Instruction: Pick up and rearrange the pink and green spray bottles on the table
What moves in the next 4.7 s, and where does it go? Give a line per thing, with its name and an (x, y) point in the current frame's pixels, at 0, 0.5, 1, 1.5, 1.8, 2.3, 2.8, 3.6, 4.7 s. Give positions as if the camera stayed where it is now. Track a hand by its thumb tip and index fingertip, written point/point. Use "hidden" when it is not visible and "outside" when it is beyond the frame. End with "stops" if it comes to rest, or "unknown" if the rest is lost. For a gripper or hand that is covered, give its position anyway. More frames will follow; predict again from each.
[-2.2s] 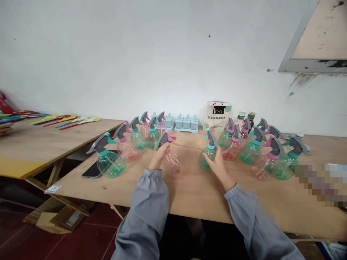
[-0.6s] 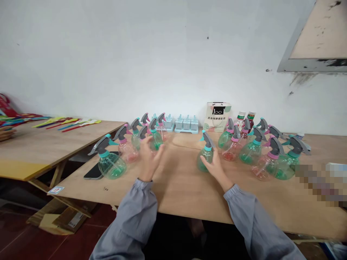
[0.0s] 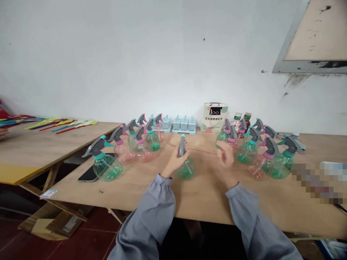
green spray bottle with teal collar: (185, 163) (177, 165) (178, 167) (177, 172) (177, 171) (177, 172) (129, 168) (133, 162) (133, 162)
pink spray bottle: (232, 142) (227, 145) (206, 150) (206, 150) (206, 150) (207, 150) (207, 150) (207, 151) (188, 160)
left hand: (189, 151)/(186, 141) (174, 149)/(176, 144) (175, 150)/(176, 149) (173, 153)/(177, 150) (172, 152)/(175, 149) (174, 153)/(177, 152) (133, 148)/(130, 151) unknown
right hand: (218, 150)/(216, 143) (217, 148)/(231, 142) (201, 153)/(211, 143) (201, 154)/(211, 144) (201, 154)/(212, 143) (202, 154)/(212, 143) (202, 154)/(212, 144) (201, 155)/(212, 145) (215, 141)/(229, 137)

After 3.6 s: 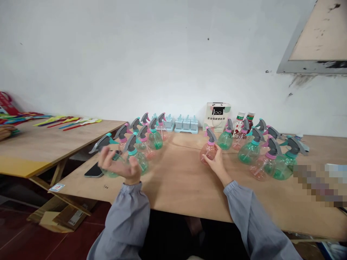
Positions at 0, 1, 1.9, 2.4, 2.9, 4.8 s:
pink spray bottle: (209, 150) (191, 160) (191, 164) (192, 164) (192, 163) (176, 130)
green spray bottle with pink collar: (226, 137) (225, 137) (212, 151) (212, 151) (212, 151) (207, 153)
right hand: (203, 154)/(213, 144) (217, 141)/(230, 137) (206, 160)/(220, 148) (206, 160)/(219, 148) (205, 160)/(217, 149) (202, 163)/(214, 149)

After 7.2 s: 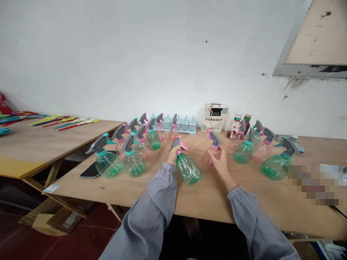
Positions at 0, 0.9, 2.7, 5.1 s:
green spray bottle with pink collar: (187, 165) (182, 161) (174, 138) (174, 138)
pink spray bottle: (214, 153) (213, 154) (195, 158) hidden
green spray bottle with teal collar: (245, 149) (245, 149) (245, 149) (212, 152)
right hand: (209, 152)/(216, 146) (209, 152)/(215, 146) (199, 163)/(200, 152) (207, 156)/(217, 147)

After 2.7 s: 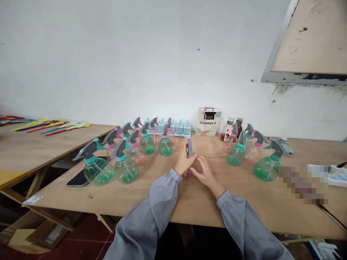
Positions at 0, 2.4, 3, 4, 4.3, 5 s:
pink spray bottle: (189, 162) hidden (157, 162) (160, 153) stops
green spray bottle with teal collar: (237, 152) (206, 156) (206, 156) (205, 158) (191, 166) (180, 172)
right hand: (193, 167)/(194, 156) (201, 159)/(211, 150) (201, 159)/(211, 149) (198, 161)/(210, 151) (184, 177)/(192, 160) (225, 139)/(234, 136)

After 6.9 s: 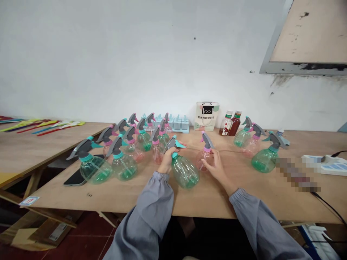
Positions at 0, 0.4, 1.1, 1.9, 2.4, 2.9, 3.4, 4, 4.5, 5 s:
green spray bottle with teal collar: (181, 168) (181, 168) (149, 164) stops
pink spray bottle: (205, 156) (205, 156) (206, 156) (198, 155) (186, 157) (189, 165) (187, 169) (191, 169) (192, 167) (188, 162)
green spray bottle with teal collar: (266, 157) (266, 157) (266, 157) (266, 157) (266, 157) (231, 153) (213, 149) stops
right hand: (203, 159)/(207, 149) (203, 159)/(208, 149) (203, 159)/(208, 149) (196, 163)/(199, 149) (261, 148)/(292, 148) (227, 153)/(237, 145) (209, 150)/(217, 141) stops

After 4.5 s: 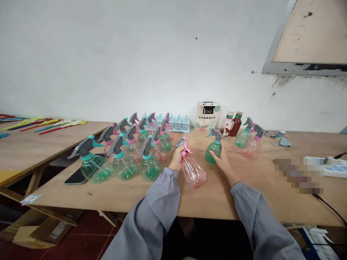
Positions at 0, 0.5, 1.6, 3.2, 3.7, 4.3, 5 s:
pink spray bottle: (192, 168) (188, 163) (182, 131) (182, 127) stops
green spray bottle with teal collar: (214, 149) (214, 150) (213, 150) (188, 166) (189, 165) (190, 170) (191, 168)
pink spray bottle: (253, 144) (253, 144) (253, 144) (252, 143) (210, 150) stops
left hand: (187, 149)/(188, 148) (188, 147)/(190, 147) (185, 137)/(179, 130) (188, 148)/(193, 141) (186, 149)/(189, 148) stops
right hand: (210, 151)/(218, 141) (210, 151)/(218, 141) (210, 152)/(217, 142) (241, 142)/(255, 142) (205, 152)/(213, 143) stops

